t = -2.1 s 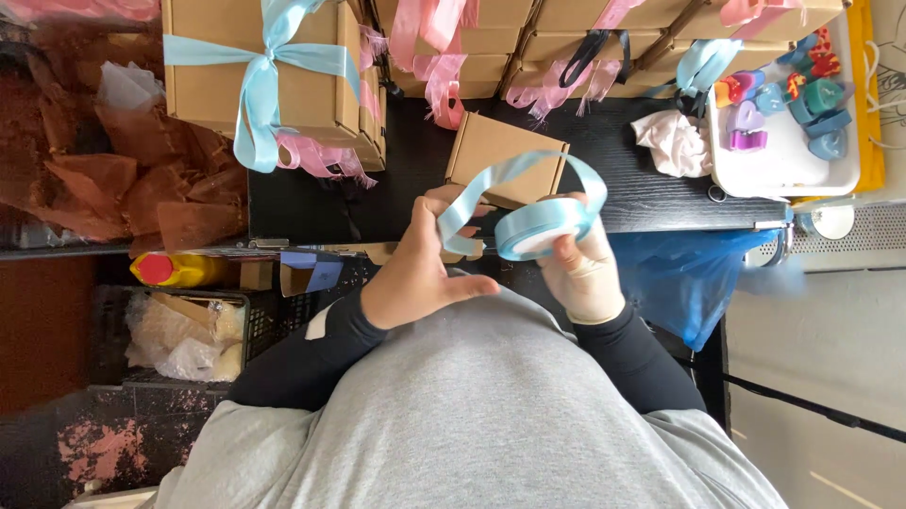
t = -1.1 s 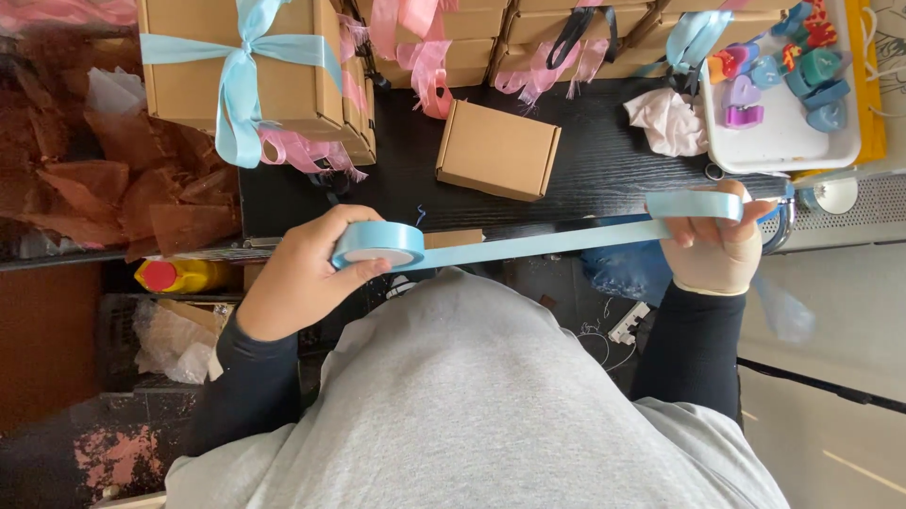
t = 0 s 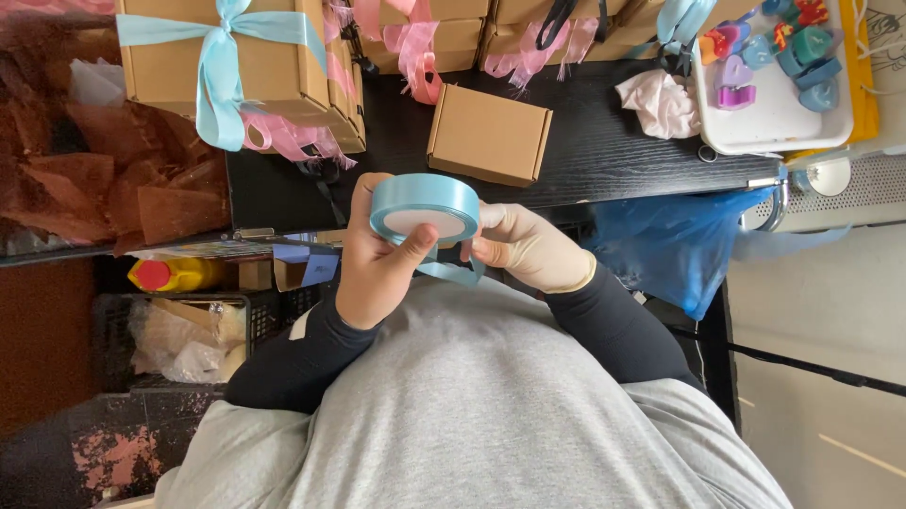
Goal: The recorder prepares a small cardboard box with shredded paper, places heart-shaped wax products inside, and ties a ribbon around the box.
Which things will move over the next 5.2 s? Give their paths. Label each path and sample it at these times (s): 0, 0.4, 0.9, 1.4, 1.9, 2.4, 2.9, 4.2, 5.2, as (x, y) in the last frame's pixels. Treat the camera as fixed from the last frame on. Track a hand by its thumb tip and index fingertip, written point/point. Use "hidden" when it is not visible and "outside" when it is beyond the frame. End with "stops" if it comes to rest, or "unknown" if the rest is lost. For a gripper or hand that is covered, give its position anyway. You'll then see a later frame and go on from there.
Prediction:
light blue ribbon roll: (425, 211) (434, 203) (436, 201) (364, 223) (250, 228) (411, 238) (455, 187) (383, 235) (410, 215)
length of light blue ribbon: (453, 273) (451, 273) (449, 274) (541, 228) (606, 212) (543, 255) (451, 246) (650, 78) (604, 125)
left hand: (432, 229)/(411, 191) (412, 221)/(416, 182) (422, 227)/(412, 194) (376, 244)/(340, 195) (273, 247)/(221, 213) (413, 256)/(391, 207) (434, 208)/(422, 148) (408, 253)/(391, 230) (425, 229)/(409, 209)
right hand: (474, 246)/(468, 249) (442, 263)/(420, 231) (454, 248)/(443, 226) (589, 235)/(592, 236) (820, 194)/(792, 217) (600, 235)/(598, 249) (472, 231)/(444, 192) (724, 11)/(754, 16) (685, 152)/(704, 147)

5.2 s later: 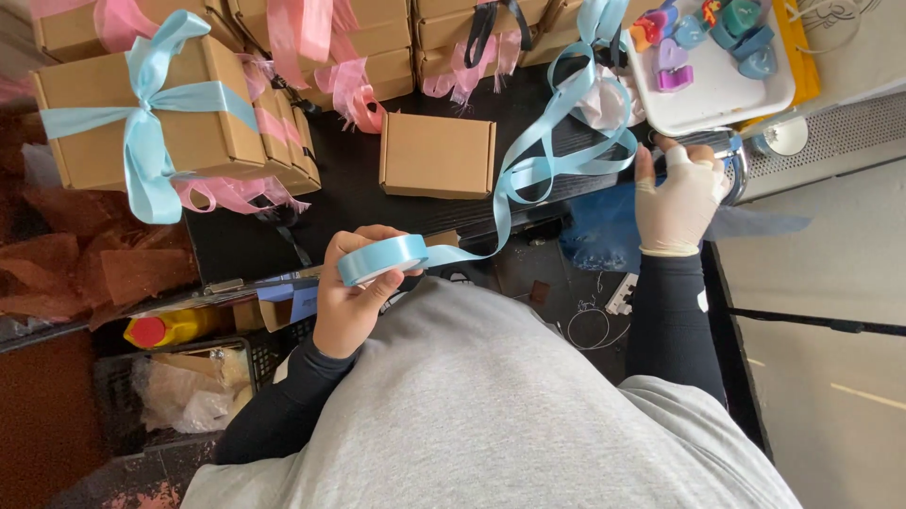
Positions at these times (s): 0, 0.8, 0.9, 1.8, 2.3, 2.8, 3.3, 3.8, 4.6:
light blue ribbon roll: (382, 260) (371, 248) (371, 247) (409, 299) (401, 288) (381, 281) (399, 281) (409, 286) (401, 271)
length of light blue ribbon: (555, 148) (553, 153) (554, 152) (551, 166) (543, 168) stops
small metal scissors: hidden (685, 151) (686, 155) (435, 255) (420, 260) (549, 193) (482, 207) (503, 176) (485, 187)
left hand: (399, 272)/(382, 254) (391, 260)/(371, 241) (389, 259)/(369, 240) (424, 333)/(445, 290) (418, 315)/(437, 268) (409, 306)/(420, 263) (419, 285)/(410, 237) (421, 295)/(418, 253) (413, 279)/(396, 221)
right hand: (645, 153)/(662, 146) (661, 151)/(690, 163) (663, 158)/(690, 167) (463, 291)/(482, 276) (455, 294)/(444, 291) (511, 238)/(511, 234) (470, 250)/(454, 223) (466, 200)/(491, 168) (456, 196)/(475, 175)

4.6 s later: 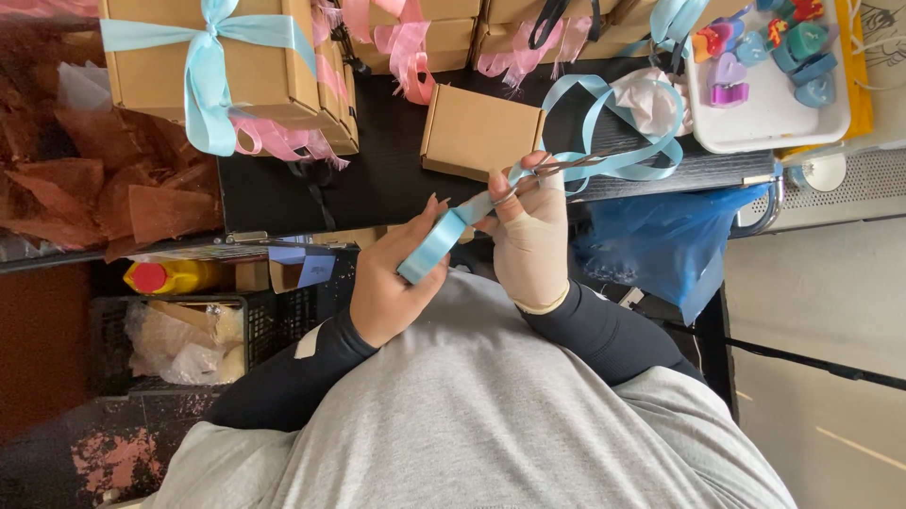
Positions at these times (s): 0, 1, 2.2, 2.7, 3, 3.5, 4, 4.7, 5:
light blue ribbon roll: (432, 247) (442, 282) (413, 263) (420, 269) (420, 267) (421, 267) (423, 258) (418, 232) (421, 236)
small metal scissors: (545, 170) (525, 158) (511, 279) (510, 280) (511, 277) (513, 279) (501, 261) (497, 229) (497, 231)
left hand: (442, 258)/(435, 196) (446, 302)/(460, 213) (414, 292)/(456, 243) (425, 300)/(462, 245) (424, 299)/(463, 244) (424, 300)/(463, 245) (429, 292)/(467, 237) (430, 260)/(458, 212) (424, 265)/(458, 216)
right hand: (502, 179)/(524, 160) (492, 180)/(515, 148) (534, 301)/(533, 300) (526, 297)/(521, 296) (530, 295)/(528, 293) (514, 299)/(529, 299) (513, 289)/(523, 293) (519, 254)/(522, 265) (537, 257)/(533, 266)

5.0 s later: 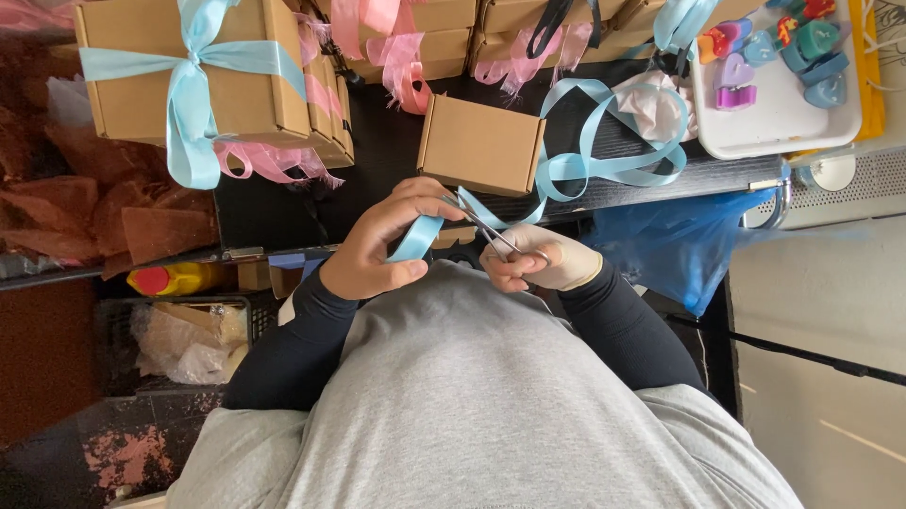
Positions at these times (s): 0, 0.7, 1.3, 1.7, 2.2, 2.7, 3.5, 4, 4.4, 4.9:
light blue ribbon roll: (416, 239) (412, 259) (418, 264) (420, 264) (423, 261) (410, 231) (97, 186) (113, 206) (109, 219) (109, 219)
small metal scissors: (493, 233) (508, 266) (503, 274) (498, 268) (494, 260) (503, 209) (538, 181) (540, 171) (550, 159) (579, 166)
left hand: (419, 269)/(454, 218) (417, 285)/(453, 240) (431, 286)/(455, 236) (435, 287)/(458, 236) (436, 285)/(461, 235) (422, 253)/(442, 197) (119, 194)/(56, 153) (100, 208)/(38, 183) (495, 261)/(501, 247) (522, 237)/(530, 192)
right hand: (533, 259)/(530, 268) (527, 296)/(537, 287) (514, 298)/(519, 291) (514, 300)/(517, 292) (517, 292)/(512, 294) (529, 250)/(520, 250) (537, 232)/(522, 240) (534, 220)/(514, 218) (558, 211)/(538, 223) (585, 219)/(548, 241)

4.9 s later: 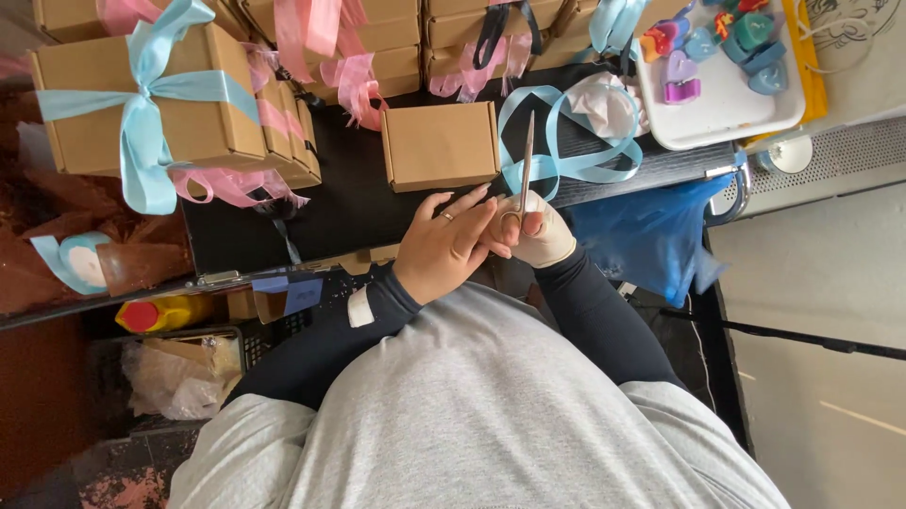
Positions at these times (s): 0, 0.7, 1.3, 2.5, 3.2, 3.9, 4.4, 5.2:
length of light blue ribbon: (556, 160) (553, 161) (549, 156) (543, 172) (515, 229) (471, 258) (430, 275) (415, 265)
small metal scissors: (525, 173) (554, 169) (707, 136) (683, 115) stops
small plain cardboard box: (442, 146) (442, 146) (442, 146) (442, 146) (442, 146) (442, 146) (429, 145) (425, 194)
left hand: (491, 244)/(492, 201) (493, 223)/(503, 200) (478, 226)/(465, 222) (423, 274)/(418, 264) (379, 284)/(385, 283) (440, 262)/(428, 214) (362, 276)/(370, 272) (414, 220)/(403, 187)
right hand: (545, 222)/(514, 246) (591, 200)/(565, 239) (676, 144)/(684, 184) (678, 114)/(690, 115) (481, 262)/(499, 239) (471, 261)/(475, 240) (467, 190)/(467, 107) (430, 293)/(496, 193)

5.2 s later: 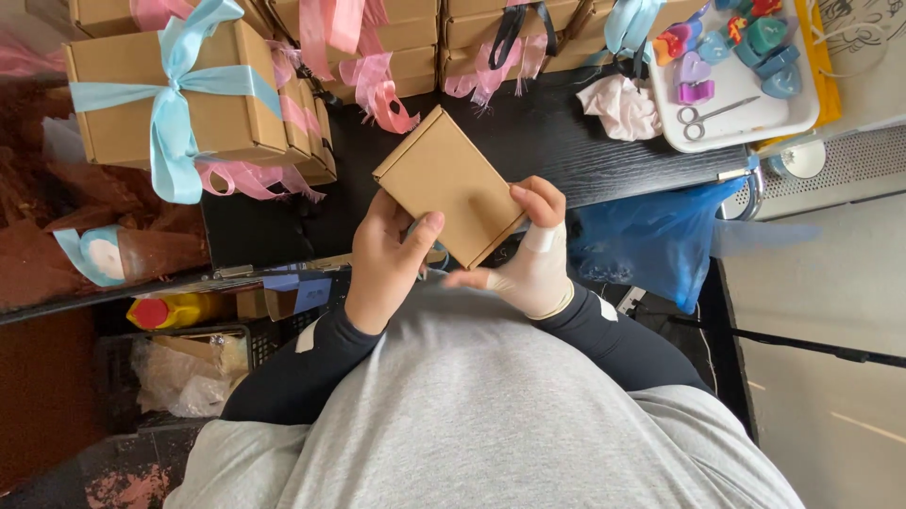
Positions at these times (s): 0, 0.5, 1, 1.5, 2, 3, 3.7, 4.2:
length of light blue ribbon: (435, 259) (501, 220) (566, 182) (550, 188) (482, 242) (554, 170) (569, 185) (548, 203)
small plain cardboard box: (450, 187) (465, 240) (452, 212) (465, 191) (459, 174) (456, 196) (451, 209) (457, 204)
left hand: (437, 213)/(425, 180) (436, 252)/(432, 175) (435, 219)/(398, 154) (446, 209)/(385, 137) (498, 247)/(486, 146) (459, 265)/(504, 168) (451, 275)/(490, 199) (457, 275)/(491, 191)
right hand: (449, 287)/(520, 188) (484, 245)/(461, 222) (606, 158)/(609, 182) (573, 177)/(588, 184) (469, 254)/(467, 211) (601, 126)/(572, 112) (623, 165)/(628, 121) (674, 246)/(679, 151)

